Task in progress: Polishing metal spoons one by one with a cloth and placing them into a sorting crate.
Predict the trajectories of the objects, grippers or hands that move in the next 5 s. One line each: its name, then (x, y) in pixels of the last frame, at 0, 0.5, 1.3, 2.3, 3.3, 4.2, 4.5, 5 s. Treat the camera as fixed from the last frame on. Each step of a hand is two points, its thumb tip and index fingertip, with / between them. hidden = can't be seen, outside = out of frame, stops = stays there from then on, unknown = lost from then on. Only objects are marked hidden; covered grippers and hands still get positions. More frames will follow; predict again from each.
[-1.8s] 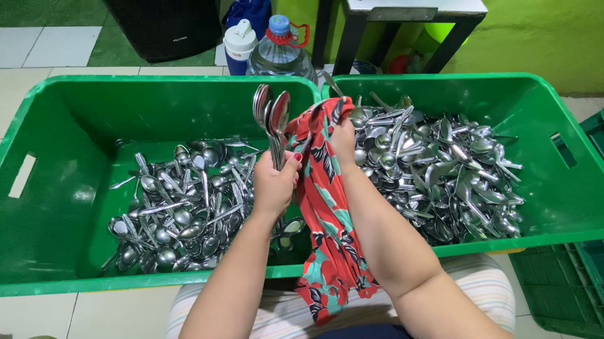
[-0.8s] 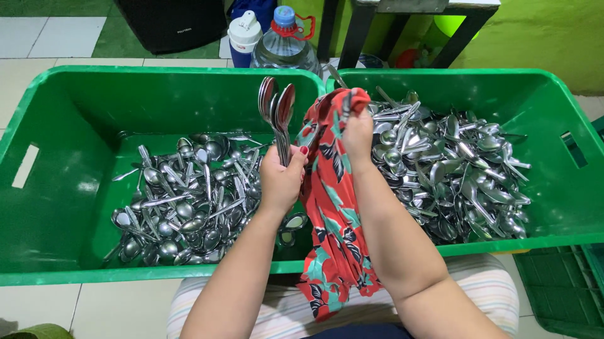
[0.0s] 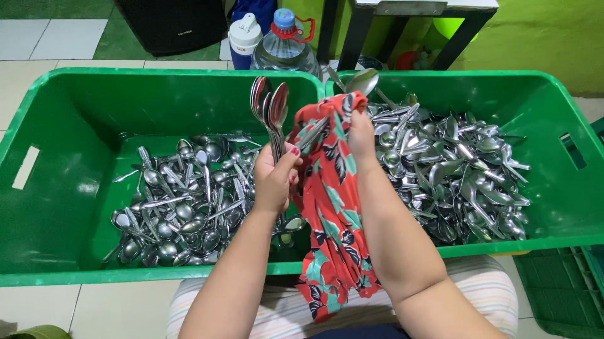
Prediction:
red floral cloth: (330, 200) (326, 211) (333, 200) (335, 202) (326, 217) (325, 215) (325, 212) (330, 209)
bunch of metal spoons: (273, 119) (254, 119) (274, 117) (278, 118) (255, 118) (256, 122) (258, 121) (280, 117)
metal spoon: (338, 107) (340, 93) hidden hidden hidden hidden hidden hidden
metal spoon: hidden hidden (311, 113) (321, 129) (312, 110) (338, 87) (354, 73) hidden
left hand: (296, 149)/(295, 150) (294, 140)/(282, 148) (294, 145)/(297, 137) (302, 148)/(300, 148) (289, 143)/(285, 147) (294, 140)/(286, 147) (273, 152)/(282, 141) (296, 149)/(300, 146)
right hand: (348, 109)/(335, 111) (298, 129)/(298, 123) (354, 103)/(334, 107) (352, 113)/(343, 118) (293, 138)/(291, 132) (302, 142)/(301, 130) (323, 132)/(317, 117) (314, 115)/(323, 115)

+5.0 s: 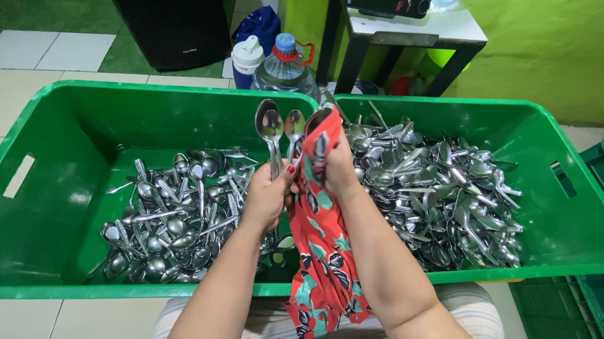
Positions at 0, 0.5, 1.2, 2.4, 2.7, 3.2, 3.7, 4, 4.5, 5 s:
bunch of metal spoons: (277, 135) (279, 139) (284, 145) (261, 140) (258, 139) (241, 137) (267, 135) stops
metal spoon: (312, 127) (307, 160) (319, 154) (324, 131) (329, 128) (330, 103) hidden hidden hidden hidden
metal spoon: hidden hidden hidden hidden hidden hidden (292, 135) (303, 139) (304, 144) (304, 149)
left hand: (291, 166)/(295, 163) (298, 167)/(296, 172) (303, 169)/(302, 176) (284, 167)/(285, 165) (287, 161)/(283, 167) (276, 161)/(270, 160) (286, 162)/(290, 162) (294, 165)/(295, 164) (292, 167)/(293, 169) (289, 167)/(292, 170)
right hand: (310, 133)/(318, 134) (328, 136)/(325, 129) (353, 129)/(347, 136) (328, 146)/(322, 141) (333, 144)/(328, 139) (294, 156)/(288, 148) (342, 139)/(336, 131) (322, 130)/(315, 137) (312, 144)/(307, 139) (336, 141)/(326, 138)

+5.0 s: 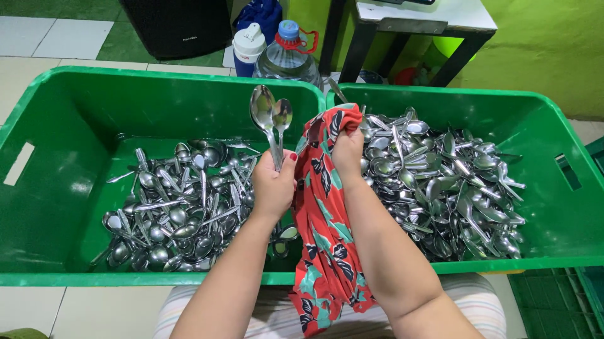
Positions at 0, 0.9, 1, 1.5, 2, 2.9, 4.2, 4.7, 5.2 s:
bunch of metal spoons: (272, 124) (272, 128) (273, 127) (270, 126) (255, 128) (276, 126) (255, 125) (265, 124) (261, 125)
metal spoon: (308, 139) (327, 125) (327, 125) (325, 125) (317, 98) hidden hidden hidden hidden
metal spoon: hidden hidden hidden hidden hidden hidden (288, 147) (320, 130) (320, 126)
left hand: (292, 157)/(295, 160) (290, 151)/(291, 154) (293, 153)/(292, 157) (296, 152)/(290, 159) (286, 153)/(281, 157) (297, 163)/(298, 154) (288, 156)/(289, 156) stops
right hand: (339, 132)/(329, 129) (344, 129)/(336, 128) (347, 129)/(341, 125) (337, 131)/(334, 125) (290, 151)/(292, 131) (304, 143)/(306, 126) (299, 145)/(294, 132) (338, 133)/(334, 125) (334, 134)/(330, 125)

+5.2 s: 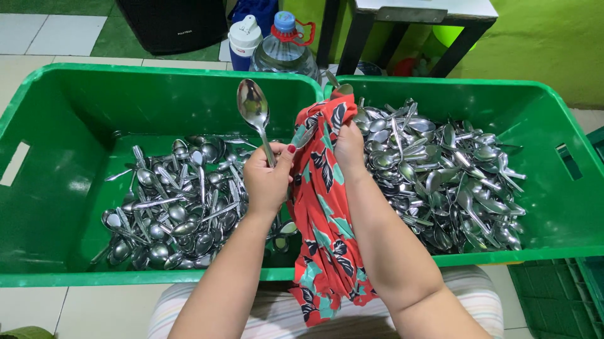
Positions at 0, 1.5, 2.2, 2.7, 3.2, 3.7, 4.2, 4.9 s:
bunch of metal spoons: (258, 119) (288, 138) (292, 141) (298, 144) (317, 148) (319, 130) (290, 122) (278, 108)
metal spoon: hidden hidden hidden (318, 153) (323, 156) (322, 142) (323, 98) (342, 101)
left hand: (292, 147)/(290, 150) (296, 169)/(303, 178) (302, 169)/(305, 171) (303, 175)/(305, 180) (311, 180)/(310, 187) (318, 160)/(314, 170) (306, 148)/(304, 158) (302, 138)/(298, 146)
right hand: (332, 126)/(329, 118) (309, 149)/(305, 135) (315, 147)/(310, 128) (353, 125)/(347, 120) (362, 124)/(358, 114) (358, 120)/(356, 112) (321, 121)/(318, 116) (335, 128)/(327, 117)

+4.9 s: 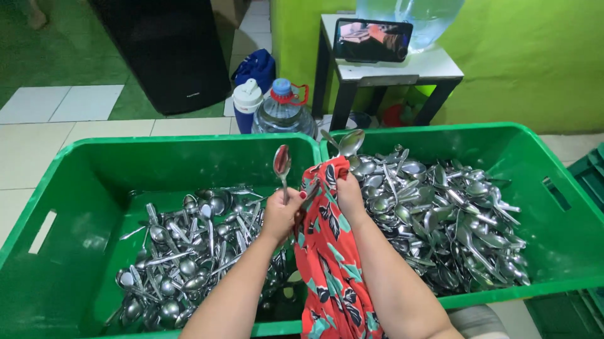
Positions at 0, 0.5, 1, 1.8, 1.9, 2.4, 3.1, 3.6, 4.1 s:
bunch of metal spoons: (282, 169) (276, 174) (284, 178) (301, 174) (302, 174) (301, 176) (284, 173) (273, 170) (276, 173)
metal spoon: hidden hidden hidden hidden (314, 194) (325, 187) (308, 189) (317, 164) (333, 162)
left hand: (305, 195)/(302, 201) (301, 191)/(298, 202) (288, 192)/(304, 193) (310, 201)/(312, 204) (313, 201)/(314, 203) (313, 204)/(314, 209) (301, 203)/(306, 199) (296, 197)/(296, 197) (301, 192)/(297, 201)
right hand: (334, 182)/(326, 173) (328, 192)/(320, 177) (341, 188)/(341, 174) (329, 182)/(330, 169) (331, 183)/(331, 168) (352, 171)/(349, 174) (331, 183)/(324, 180) (316, 186)/(308, 185) (335, 177)/(328, 173)

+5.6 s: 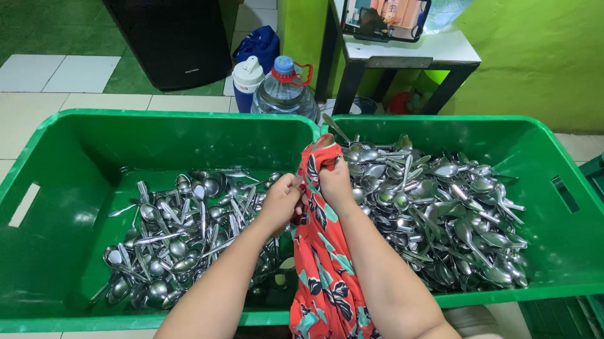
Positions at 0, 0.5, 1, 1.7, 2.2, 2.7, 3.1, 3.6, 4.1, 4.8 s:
red floral cloth: (325, 245) (329, 243) (329, 243) (322, 251) (323, 253) (332, 244) (331, 246) (335, 240) (341, 242) (348, 239)
metal spoon: (314, 155) (321, 172) (320, 166) (319, 155) (341, 144) (401, 144) hidden hidden hidden hidden
left hand: (300, 190)/(305, 188) (304, 191)/(305, 202) (302, 188)/(301, 199) (288, 184)/(295, 185) (297, 175)/(292, 187) (281, 166)/(281, 176) (252, 163)/(251, 168) (240, 172)/(234, 169) (188, 242)/(165, 239) (187, 239)/(190, 239)
right hand: (317, 174)/(317, 160) (352, 158)/(348, 155) (345, 164)/(337, 158) (318, 170)/(311, 165) (301, 179)/(297, 168) (343, 164)/(337, 156) (356, 167)/(348, 161) (344, 175)/(343, 171) (348, 180)/(346, 176) (355, 176)/(353, 171)

